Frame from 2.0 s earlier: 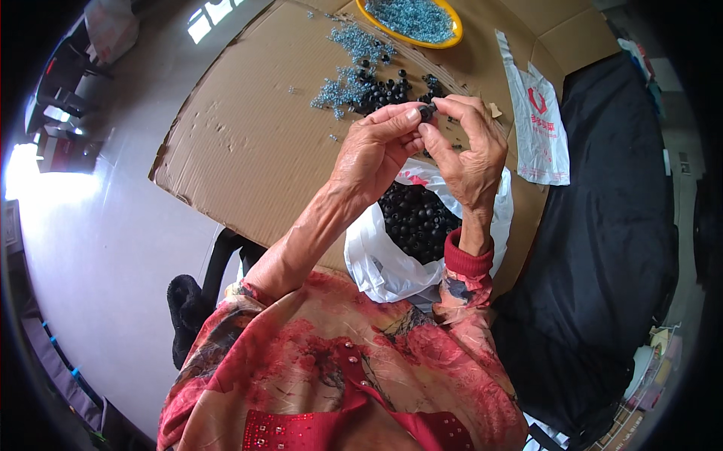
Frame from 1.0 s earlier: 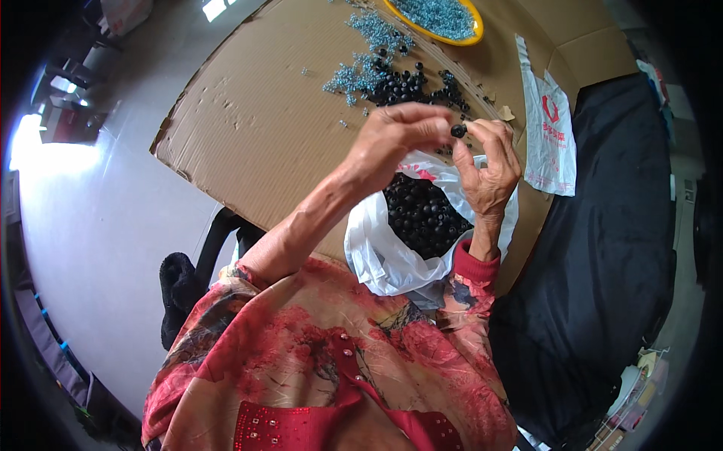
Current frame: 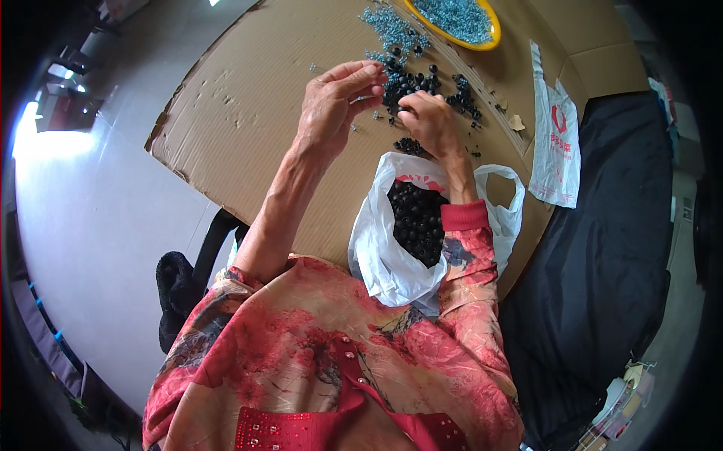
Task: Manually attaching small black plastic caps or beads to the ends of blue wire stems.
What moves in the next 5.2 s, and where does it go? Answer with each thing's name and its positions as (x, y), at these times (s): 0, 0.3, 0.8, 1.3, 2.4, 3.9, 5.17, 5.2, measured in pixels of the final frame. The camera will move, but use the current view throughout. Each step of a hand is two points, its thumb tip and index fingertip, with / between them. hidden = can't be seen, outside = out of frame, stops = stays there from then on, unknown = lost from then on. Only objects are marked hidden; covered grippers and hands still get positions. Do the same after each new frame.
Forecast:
round black plastic bead: hidden (439, 105) (442, 108) (443, 105) (378, 69) (429, 104) (413, 96) (414, 91)
left hand: (371, 67)/(380, 68) (416, 92)/(423, 98) (426, 96)/(447, 110) (429, 93)/(451, 106) (356, 63)/(378, 73) (418, 101)/(428, 97) (400, 86)/(417, 84) (401, 84)/(418, 83)
right hand: (406, 114)/(406, 107) (443, 110)/(439, 101) (445, 124)/(460, 99) (441, 119)/(454, 95) (420, 95)/(425, 83) (448, 104)/(445, 95) (433, 98)/(427, 86) (430, 98)/(423, 86)

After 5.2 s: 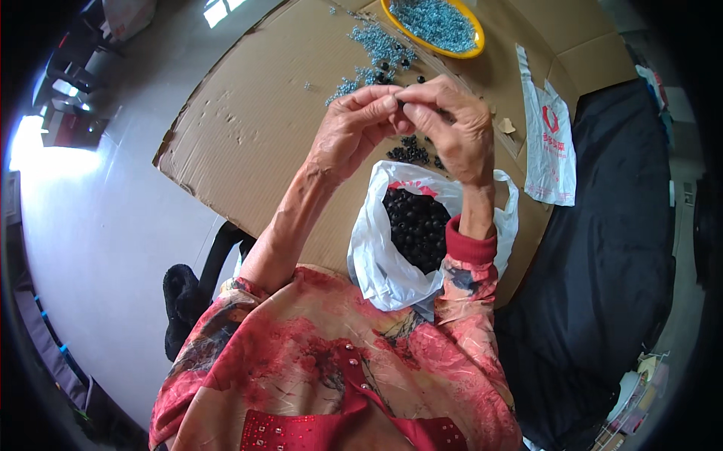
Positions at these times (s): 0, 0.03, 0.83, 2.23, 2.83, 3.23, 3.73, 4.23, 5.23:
round black plastic bead: (400, 104) (401, 99) (381, 85) (437, 117) (444, 124) (445, 117) (444, 121) (445, 125) hidden
left hand: (388, 95)/(403, 92) (388, 94)/(404, 91) (365, 84)/(381, 84) (423, 116)/(433, 115) (428, 115)/(439, 120) (428, 112)/(442, 113) (422, 116)/(438, 113) (432, 118)/(440, 112) (360, 79)/(365, 74)
right hand: (418, 104)/(412, 93) (416, 104)/(408, 93) (386, 128)/(386, 126) (447, 122)/(449, 106) (460, 119)/(456, 107) (455, 120)/(461, 108) (444, 132)/(458, 110) (449, 133)/(457, 115) (438, 179)/(442, 167)

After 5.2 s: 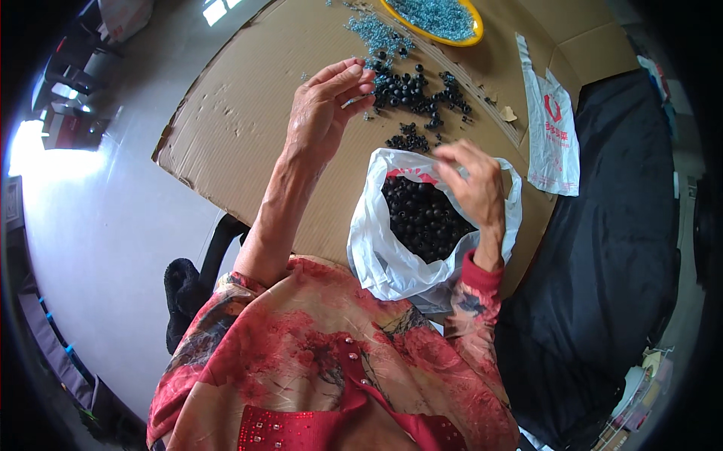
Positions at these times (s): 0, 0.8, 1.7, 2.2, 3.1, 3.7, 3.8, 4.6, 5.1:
round black plastic bead: hidden hidden (404, 85) (400, 95) (356, 64) (408, 93) (408, 93) (409, 92) (381, 76)
left hand: (356, 68)/(362, 64) (348, 69)/(357, 68) (390, 85)/(399, 83) (383, 92)/(402, 90) (340, 67)/(361, 64) (396, 89)/(409, 93) (400, 92)/(411, 94) (398, 91)/(414, 90) (367, 75)/(382, 82)
right hand: (438, 168)/(442, 157) (388, 94)/(387, 93) (404, 95)/(412, 81) (404, 105)/(403, 80) (369, 121)/(372, 115) (423, 95)/(426, 82) (419, 100)/(422, 88) (415, 99)/(417, 81) (435, 105)/(432, 102)

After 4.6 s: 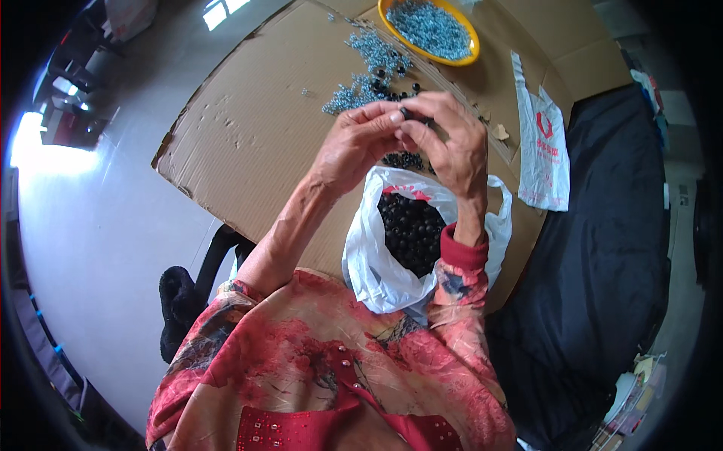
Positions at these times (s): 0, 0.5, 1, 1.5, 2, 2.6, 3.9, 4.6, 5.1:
round black plastic bead: (404, 114) (378, 98) (390, 103) (419, 120) (425, 120) (438, 121) (442, 125) (445, 130) (444, 136)
small black plastic cap: hidden hidden hidden (430, 119) (450, 118) (453, 115) (453, 119) hidden hidden
left hand: (394, 113)/(410, 112) (365, 96)/(379, 104) (379, 100)/(388, 110) (408, 117)/(418, 118) (411, 117)/(426, 119) (426, 123)/(436, 115) (433, 126)/(441, 116) (429, 123)/(443, 124) (429, 130)/(441, 131)
right hand: (410, 121)/(413, 104) (428, 125)/(425, 122) (415, 132)/(414, 133) (441, 120)/(436, 110) (452, 126)/(457, 118) (459, 120)/(460, 106) (456, 121)/(459, 116) (448, 142)/(461, 119) (447, 146)/(458, 127)

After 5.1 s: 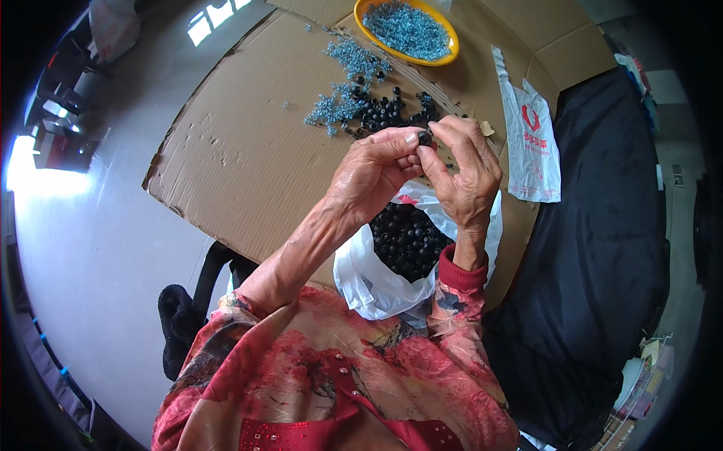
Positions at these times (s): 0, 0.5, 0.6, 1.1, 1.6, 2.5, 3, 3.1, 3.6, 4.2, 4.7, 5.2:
round black plastic bead: (425, 138) (426, 145) (432, 152) hidden hidden hidden hidden hidden hidden hidden hidden hidden
round black plastic bead: hidden hidden hidden hidden hidden (411, 131) (401, 129) (400, 131) (330, 84) (317, 82) (330, 88) (371, 110)
left hand: (409, 132)/(422, 132) (412, 139)/(422, 138) (406, 132)/(412, 128) (346, 97)/(354, 96) (322, 94)/(330, 93) (404, 137)/(407, 115) (393, 132)/(403, 126) (391, 131)/(403, 126) (315, 83)/(336, 85) (301, 86)/(318, 86) (316, 89)/(333, 92) (353, 109)/(373, 109)
right hand: (429, 147)/(438, 127) (428, 152)/(433, 136) (436, 161)/(443, 145) (432, 184)/(437, 175) (399, 134)/(396, 129) (427, 129)/(412, 122) (433, 136)/(420, 123) (423, 138)/(424, 111) (394, 108)/(393, 96) (363, 125)/(354, 123) (360, 144)/(362, 142) (405, 112)/(408, 107)

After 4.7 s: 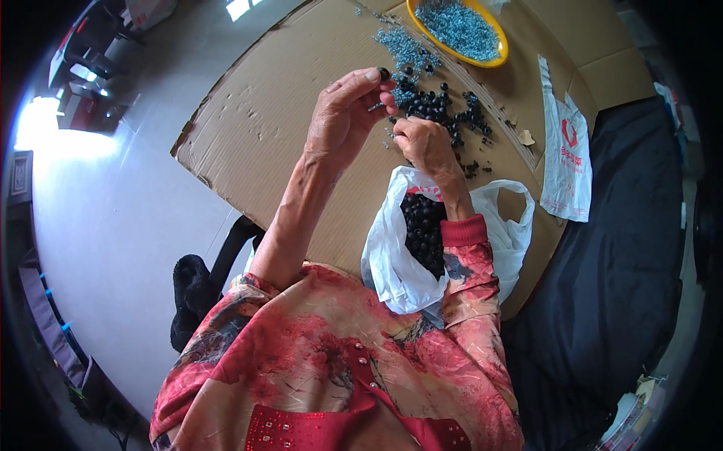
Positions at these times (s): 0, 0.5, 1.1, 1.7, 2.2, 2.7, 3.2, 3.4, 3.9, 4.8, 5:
round black plastic bead: (383, 74) (424, 103) (442, 116) (428, 106) (430, 112) (443, 119) (477, 120) (477, 120) (478, 120) (476, 133) (478, 133)
small black plastic cap: hidden hidden hidden hidden hidden (474, 126) (495, 120) (494, 121) (488, 119) (483, 132) (487, 130)
left hand: (368, 73)/(385, 79) (406, 100)/(425, 102) (431, 117)/(443, 115) (416, 100)/(427, 111) (419, 105)/(426, 117) (432, 114)/(445, 119) (464, 117)/(477, 119) (463, 116)/(476, 118) (463, 114)/(477, 118) (462, 125)/(472, 131) (463, 124)/(472, 130)
right hand: (401, 135)/(403, 133) (459, 110)/(462, 106) (451, 123)/(457, 118) (450, 138)/(449, 135) (447, 144)/(445, 138) (470, 134)/(475, 123) (498, 128)/(498, 113) (498, 129)/(501, 116) (496, 126)/(497, 113) (490, 137)/(489, 128) (492, 133)/(493, 120)

